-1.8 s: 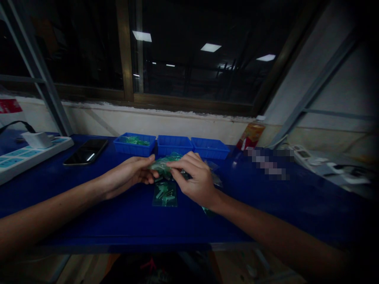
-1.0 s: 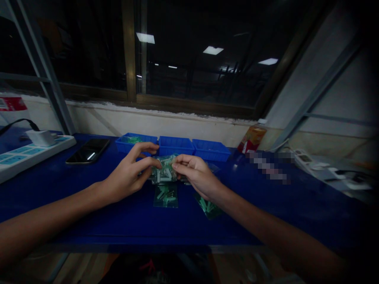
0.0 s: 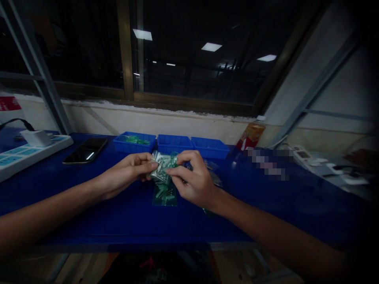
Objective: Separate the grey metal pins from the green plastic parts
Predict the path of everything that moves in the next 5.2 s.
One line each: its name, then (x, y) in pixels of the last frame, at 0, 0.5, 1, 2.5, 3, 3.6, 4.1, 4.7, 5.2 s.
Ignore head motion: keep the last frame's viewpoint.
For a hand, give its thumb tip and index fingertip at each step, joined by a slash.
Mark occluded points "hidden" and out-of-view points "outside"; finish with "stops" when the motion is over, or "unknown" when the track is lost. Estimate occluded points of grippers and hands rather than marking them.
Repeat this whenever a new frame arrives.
small clear bag of green plastic parts: (163, 168) (163, 168) (166, 162) (164, 164) (158, 164) (127, 138) (133, 138) stops
grey metal pin: hidden hidden hidden hidden hidden hidden hidden (158, 157) (165, 170)
left hand: (160, 164)/(157, 168) (148, 164)/(152, 168) (154, 163)/(156, 163) (155, 161)/(160, 164) (153, 158)/(153, 158) (122, 136)/(126, 135) (135, 153)/(135, 150) (155, 159)/(157, 148) (163, 171)/(164, 160)
right hand: (176, 171)/(168, 173) (174, 151)/(165, 169) (174, 157)/(175, 162) (172, 163)/(175, 168) (167, 176)/(162, 171) (163, 185)/(157, 178) (164, 183)/(158, 177) (169, 173)/(166, 162) (169, 173)/(167, 171)

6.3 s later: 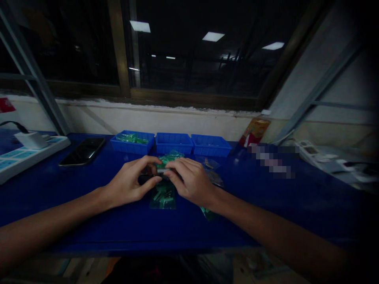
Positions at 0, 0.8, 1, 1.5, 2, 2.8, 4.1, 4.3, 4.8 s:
grey metal pin: (161, 171) (160, 171) (160, 173) (160, 171) (160, 170) (190, 142) hidden hidden hidden
grey metal pin: hidden hidden hidden hidden hidden hidden (148, 166) (153, 167) (159, 174)
left hand: (158, 177)/(160, 167) (157, 173)/(160, 168) (157, 171)/(158, 173) (156, 174)/(160, 169) (157, 175)/(161, 167) (145, 172)/(144, 167) (145, 168)/(146, 168) (150, 168)/(150, 168) (155, 173)/(154, 180)
right hand: (165, 173)/(165, 171) (164, 171)/(165, 173) (161, 178)/(161, 170) (163, 174)/(164, 172) (164, 172)/(163, 173) (191, 144)/(192, 142) (193, 145)/(192, 145) (178, 159)/(176, 155) (165, 177)/(162, 173)

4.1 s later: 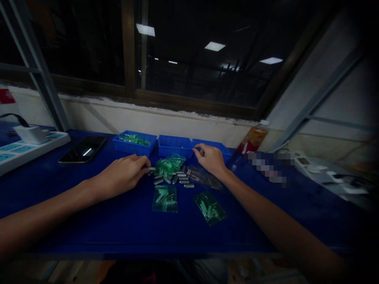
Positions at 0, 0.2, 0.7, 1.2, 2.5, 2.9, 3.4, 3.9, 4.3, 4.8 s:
grey metal pin: (152, 168) (156, 169) (162, 176) (165, 176) (165, 182) (166, 180) (166, 178) (168, 186) (168, 187) (167, 176)
left hand: (149, 169)/(149, 169) (154, 170)/(153, 170) (159, 175)/(158, 182) (161, 180)/(165, 174) (163, 174)/(154, 186) (163, 175)/(155, 188) (162, 179)/(163, 176) (162, 184)/(164, 184) (162, 185)/(164, 185) (163, 178)/(164, 177)
right hand: (195, 150)/(194, 149) (181, 163)/(179, 158) (169, 180)/(166, 176) (167, 180)/(170, 181) (169, 182)/(167, 176) (166, 183)/(169, 181) (168, 184)/(172, 183) (168, 191)/(174, 193) (170, 193)/(174, 193) (168, 179)/(171, 179)

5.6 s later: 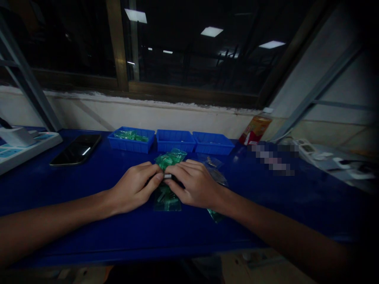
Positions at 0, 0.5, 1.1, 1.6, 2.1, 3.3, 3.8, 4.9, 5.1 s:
grey metal pin: (168, 176) (193, 139) hidden hidden hidden hidden hidden hidden hidden
grey metal pin: hidden hidden (145, 172) (165, 180) (168, 171) (165, 189) (164, 187) (164, 181) (163, 178)
left hand: (163, 174)/(158, 185) (147, 162)/(136, 169) (147, 175)/(147, 172) (161, 182)/(148, 184) (157, 180)/(164, 162) (159, 187)/(159, 188) (161, 186)/(158, 190) (158, 182)/(164, 179) (158, 179)/(162, 176)
right hand: (168, 181)/(167, 174) (193, 142)/(193, 140) (192, 145)/(191, 141) (167, 183)/(166, 179) (169, 176)/(169, 172) (164, 195)/(174, 194) (166, 194)/(173, 191) (164, 188)/(171, 187) (163, 189)/(169, 181)

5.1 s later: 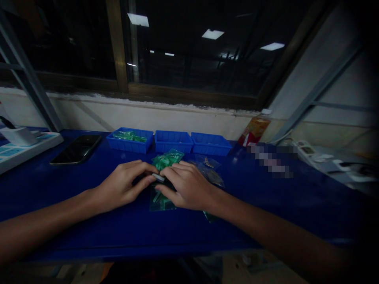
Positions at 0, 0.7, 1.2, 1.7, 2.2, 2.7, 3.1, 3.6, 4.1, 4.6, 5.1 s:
right hand: (157, 187)/(164, 181) (159, 184)/(164, 178) (159, 189)/(169, 189) (158, 190)/(167, 186) (162, 180)/(168, 182) (162, 180)/(165, 179) (159, 184)/(163, 176) (163, 178)/(166, 179) (163, 180)/(163, 175) (161, 182)/(163, 176) (162, 176)/(165, 176)

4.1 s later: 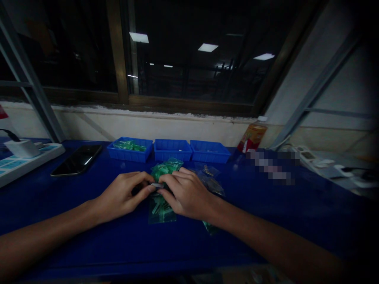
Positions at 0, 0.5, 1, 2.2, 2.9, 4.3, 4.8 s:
right hand: (161, 191)/(162, 185) (159, 192)/(161, 186) (160, 186)/(163, 186) (159, 188)/(164, 192) (160, 189)/(166, 192) (159, 187)/(164, 187) (160, 188)/(166, 189)

